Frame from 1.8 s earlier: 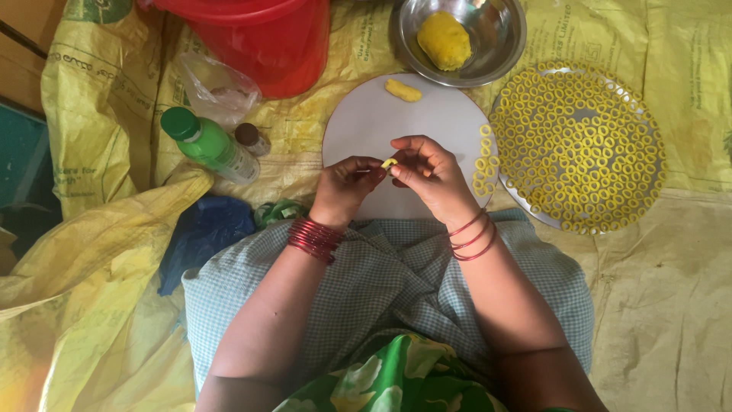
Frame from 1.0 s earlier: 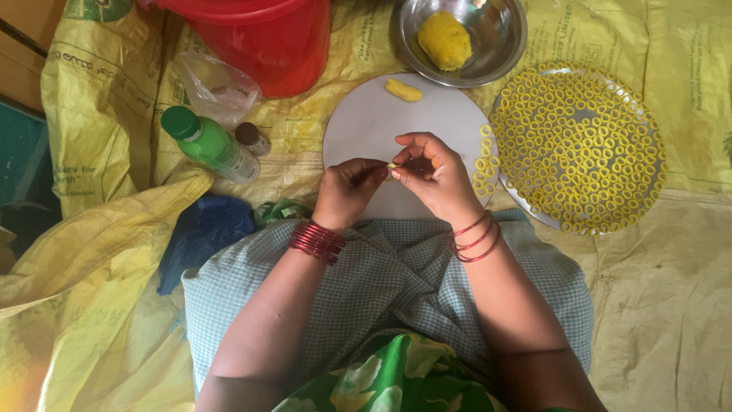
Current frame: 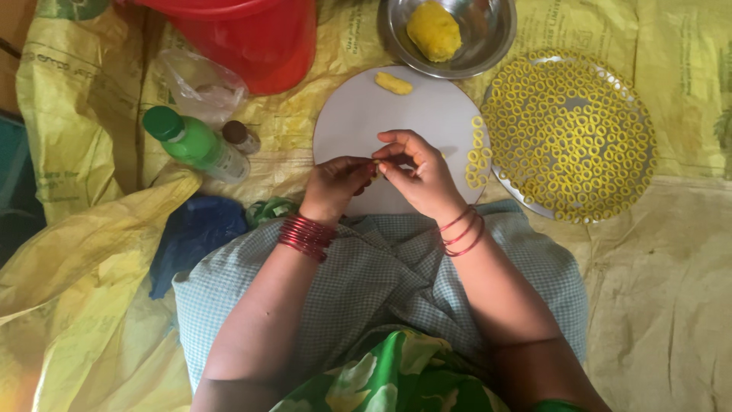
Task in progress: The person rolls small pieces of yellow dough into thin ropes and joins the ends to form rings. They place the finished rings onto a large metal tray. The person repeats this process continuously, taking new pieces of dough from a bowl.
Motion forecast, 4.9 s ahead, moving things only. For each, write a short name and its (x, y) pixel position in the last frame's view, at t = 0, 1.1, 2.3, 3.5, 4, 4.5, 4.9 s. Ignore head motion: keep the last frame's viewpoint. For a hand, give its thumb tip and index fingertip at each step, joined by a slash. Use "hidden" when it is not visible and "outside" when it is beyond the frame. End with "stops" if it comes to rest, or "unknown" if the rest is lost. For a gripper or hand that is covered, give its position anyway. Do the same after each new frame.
left hand: (372, 167)/(374, 166) (366, 164)/(364, 152) (363, 162)/(363, 148) (364, 159)/(366, 145) (376, 168)/(375, 157) (367, 160)/(376, 159) (371, 163)/(378, 163)
right hand: (383, 169)/(381, 140) (386, 164)/(383, 158) (383, 168)/(376, 157) (392, 167)/(383, 140) (389, 170)/(383, 137) (392, 165)/(392, 129) (391, 166)/(393, 128)

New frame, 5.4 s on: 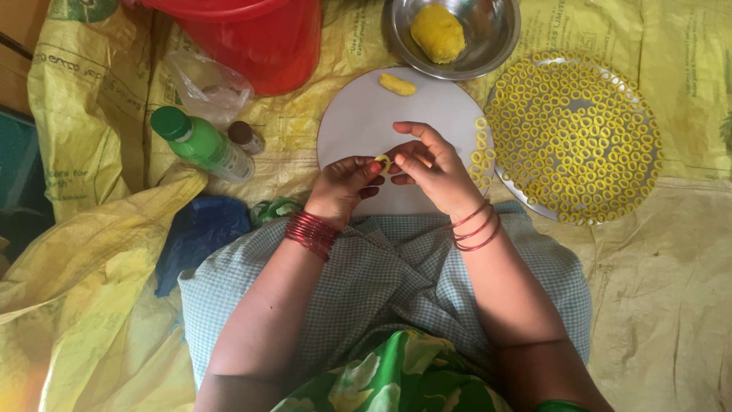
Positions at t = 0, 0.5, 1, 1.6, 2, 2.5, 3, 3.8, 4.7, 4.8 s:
small yellow dough ring: (382, 164) (398, 154) (520, 135) (489, 144) (486, 147) hidden hidden hidden hidden hidden
small yellow dough piece: hidden hidden (435, 157) (435, 157) (435, 157) (433, 158) hidden hidden (342, 208) (342, 202)
left hand: (375, 165)/(379, 165) (360, 149)/(378, 153) (350, 149)/(367, 150) (345, 153)/(362, 152) (344, 155)/(359, 154) (343, 153)/(359, 152) (296, 152)/(358, 125) (323, 165)/(361, 133) (338, 188)/(368, 144) (315, 206)/(326, 146)
right hand: (399, 160)/(396, 131) (404, 156)/(406, 127) (521, 131)/(532, 119) (490, 143)/(498, 134) (493, 143)/(492, 140) (441, 153)/(448, 144) (349, 201)/(353, 190) (358, 222)/(358, 158) (334, 220)/(333, 166) (334, 210)/(334, 157)

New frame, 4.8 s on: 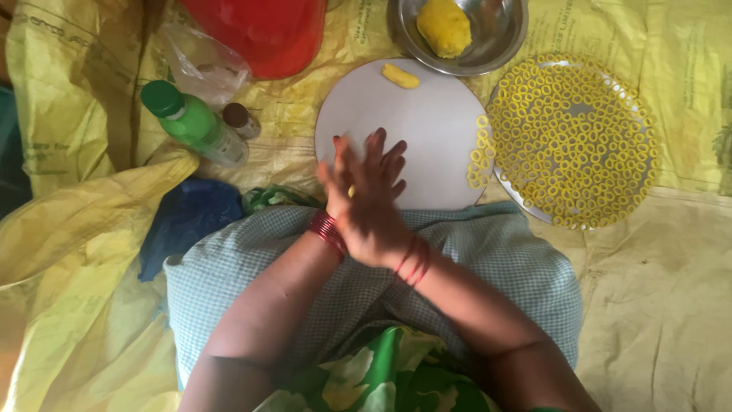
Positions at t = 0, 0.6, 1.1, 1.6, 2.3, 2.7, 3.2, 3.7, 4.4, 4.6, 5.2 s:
small yellow dough piece: (351, 191) hidden hidden hidden (399, 188) (341, 176) (373, 169) (389, 170) (400, 164) (404, 144) (393, 175)
left hand: (321, 194)/(333, 135) (340, 155)/(397, 139) (339, 172)/(348, 125) (357, 158)/(417, 157) (333, 155)/(409, 139) (315, 154)/(384, 124) (352, 139)/(378, 131) (311, 113)/(313, 107) (241, 93)/(234, 76) (238, 87)/(239, 67) (250, 89)/(258, 74)
right hand: (340, 200)/(343, 147) (361, 168)/(374, 117) (355, 187)/(360, 136) (386, 159)/(403, 110) (425, 132)/(428, 103) (327, 188)/(333, 134) (403, 154)/(421, 120) (442, 159)/(451, 146) (367, 193)/(398, 168) (382, 152)/(412, 129) (370, 210)/(391, 181)

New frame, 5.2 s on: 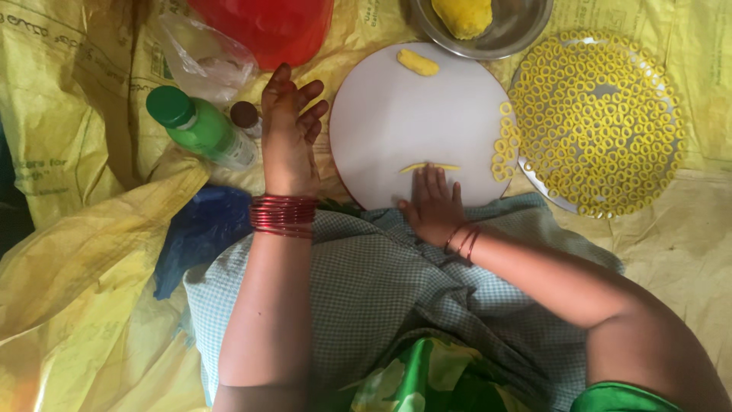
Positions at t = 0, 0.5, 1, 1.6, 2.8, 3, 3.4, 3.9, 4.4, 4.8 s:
small yellow dough piece: (429, 166) (429, 127) (426, 167) (418, 155) (418, 162) (419, 169) (420, 144) (420, 165) (417, 136) (419, 160)
left hand: (283, 88)/(287, 69) (285, 86)/(289, 68) (295, 84)/(295, 64) (299, 82)/(302, 65) (312, 91)/(308, 72) (312, 92)/(308, 74) (318, 93)/(313, 75) (322, 96)/(316, 76) stops
right hand: (403, 204)/(421, 171) (385, 125)/(404, 92) (389, 205)/(401, 166) (370, 181)/(388, 146) (404, 187)/(421, 150) (419, 210)/(433, 175) (410, 154)/(429, 120) (418, 200)/(431, 164) (402, 141)/(419, 109) (410, 200)/(424, 163)

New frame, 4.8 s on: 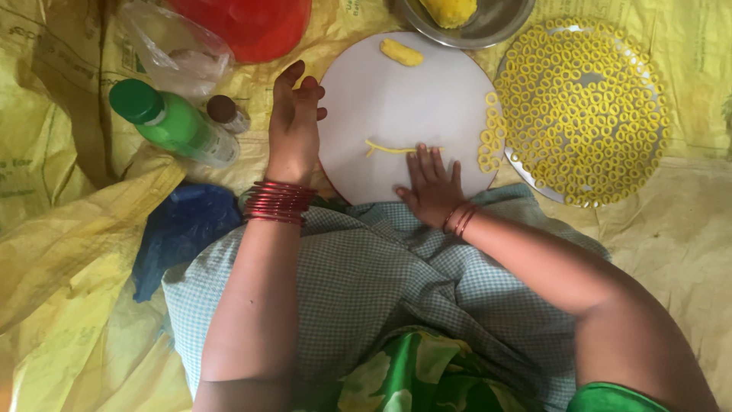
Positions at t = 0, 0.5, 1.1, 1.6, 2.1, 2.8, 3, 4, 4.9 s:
small yellow dough piece: (406, 150) (399, 126) (406, 141) (413, 133) (412, 136) (413, 122) (411, 127) (412, 146) (414, 146)
left hand: (309, 85)/(302, 66) (308, 86)/(302, 65) (309, 86)/(304, 67) (319, 88)/(309, 70) (320, 91)/(309, 72) (325, 91)/(312, 73) (324, 92)/(312, 74) (330, 99)/(318, 83) (334, 103)/(321, 84)
right hand: (398, 190)/(412, 153) (377, 142)/(397, 107) (394, 189)/(408, 158) (407, 159)/(429, 127) (406, 180)/(430, 146) (412, 144)/(434, 110) (410, 162)/(434, 132) (416, 176)/(442, 149) (417, 173)/(445, 147)

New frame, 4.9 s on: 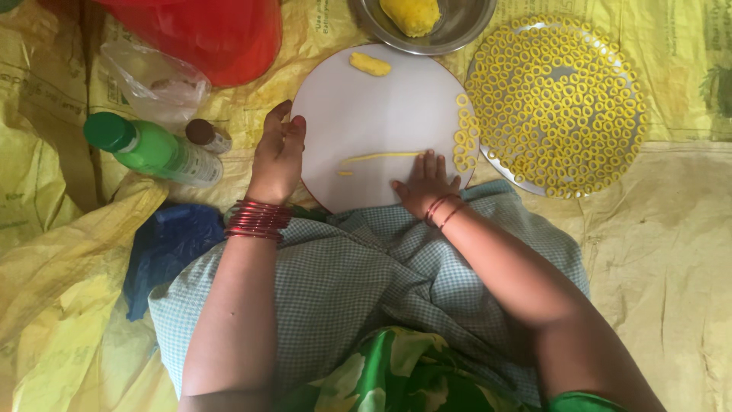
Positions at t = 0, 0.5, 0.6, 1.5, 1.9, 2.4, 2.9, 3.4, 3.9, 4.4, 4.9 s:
right hand: (394, 181)/(421, 154) (398, 153)/(425, 128) (399, 148)/(424, 119) (383, 163)/(407, 130) (386, 183)/(408, 148) (375, 189)/(398, 156) (371, 192)/(394, 155) (376, 196)/(400, 162) (372, 183)/(394, 147) (370, 201)/(394, 166) (369, 187)/(392, 151)

